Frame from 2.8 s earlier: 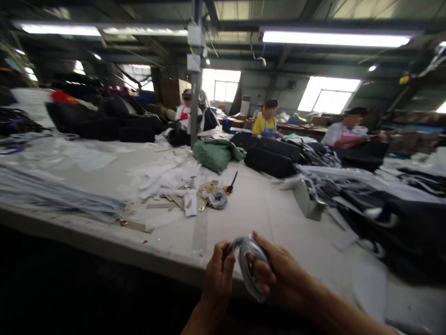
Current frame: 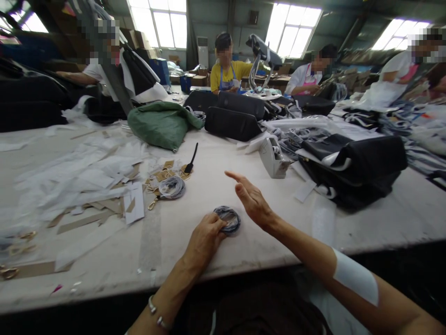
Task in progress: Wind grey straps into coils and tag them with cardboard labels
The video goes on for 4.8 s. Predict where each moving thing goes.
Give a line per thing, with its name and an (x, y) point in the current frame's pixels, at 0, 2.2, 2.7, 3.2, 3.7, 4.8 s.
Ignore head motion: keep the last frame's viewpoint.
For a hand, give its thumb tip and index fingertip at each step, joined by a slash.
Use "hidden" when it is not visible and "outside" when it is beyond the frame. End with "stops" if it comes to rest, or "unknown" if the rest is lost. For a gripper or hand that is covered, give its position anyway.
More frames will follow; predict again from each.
grey strap with gold clasp: hidden (146, 252) (151, 250) (155, 244) (158, 238) (130, 250)
right hand: (234, 191)/(225, 180) (184, 252)/(172, 214) (136, 225)/(131, 227) (131, 212)/(133, 219) (136, 208)/(139, 214) (186, 210)/(189, 214)

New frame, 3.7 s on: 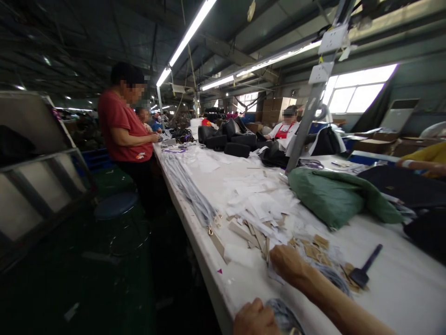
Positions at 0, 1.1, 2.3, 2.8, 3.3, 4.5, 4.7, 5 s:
grey strap with gold clasp: (282, 318) (287, 318) outside outside outside outside outside outside
left hand: (274, 322)/(270, 333) outside/(283, 334) outside outside outside outside/(324, 327) outside outside
right hand: (281, 260)/(278, 267) outside outside outside outside outside outside outside

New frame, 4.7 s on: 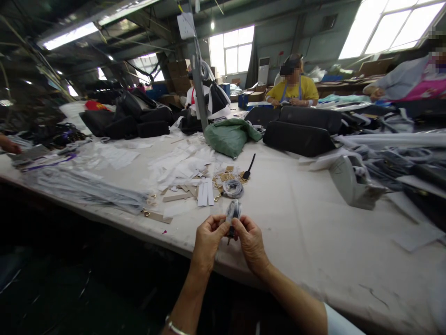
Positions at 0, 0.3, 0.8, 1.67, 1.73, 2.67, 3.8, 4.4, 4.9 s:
grey strap with gold clasp: (233, 218) (231, 222) (233, 217) (238, 215) (242, 214) (257, 217) (246, 213) (249, 225) (264, 194)
cardboard label strip: (230, 221) (230, 229) (229, 222) (237, 223) (241, 222) (259, 217) (247, 222) (241, 224) hidden
left hand: (231, 223)/(227, 219) (229, 228)/(225, 228) (223, 227)/(228, 222) (239, 226)/(236, 219) (243, 225)/(239, 219) (264, 219)/(257, 212) (249, 225)/(244, 217) (243, 225)/(244, 222) (171, 210)/(177, 203)
right hand: (233, 218)/(233, 225) (228, 227)/(234, 232) (228, 222)/(230, 228) (240, 223)/(242, 228) (243, 221)/(245, 226) unknown

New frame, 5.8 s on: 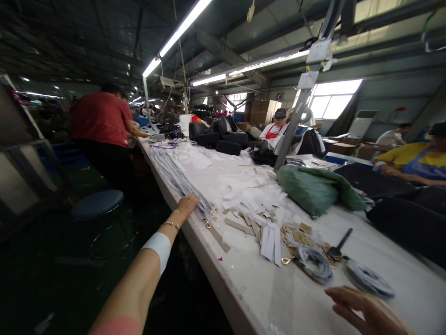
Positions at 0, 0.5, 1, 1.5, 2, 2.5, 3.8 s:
grey strap with gold clasp: hidden (185, 187) (181, 186) (186, 253) (196, 294) outside outside
left hand: (200, 204)/(199, 203) (203, 203)/(205, 204) (204, 202)/(209, 203) (231, 272)/(237, 264) (243, 330)/(247, 312) outside outside
right hand: (333, 305)/(325, 296) (320, 298)/(313, 291) (310, 286)/(303, 276) (253, 285)/(241, 297) outside outside outside

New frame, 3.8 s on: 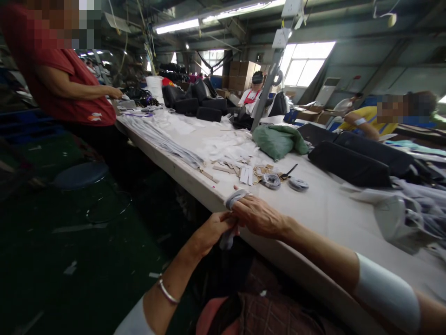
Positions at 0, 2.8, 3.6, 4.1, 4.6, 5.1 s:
grey strap with gold clasp: (234, 207) (257, 208) (261, 198) (267, 194) (265, 197) (257, 196)
right hand: (233, 214)/(237, 217) (261, 190)/(261, 212) (271, 186)/(265, 192) unknown

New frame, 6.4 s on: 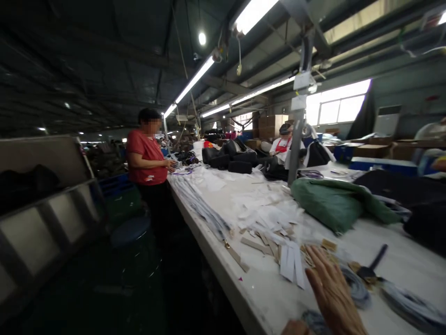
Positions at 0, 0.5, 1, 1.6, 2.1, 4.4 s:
grey strap with gold clasp: (316, 323) (322, 328) (329, 333) (328, 325) (332, 321) (287, 293)
right hand: (309, 279)/(305, 255) (325, 292)/(319, 278) outside outside (386, 321)/(378, 320) (323, 299)/(326, 312)

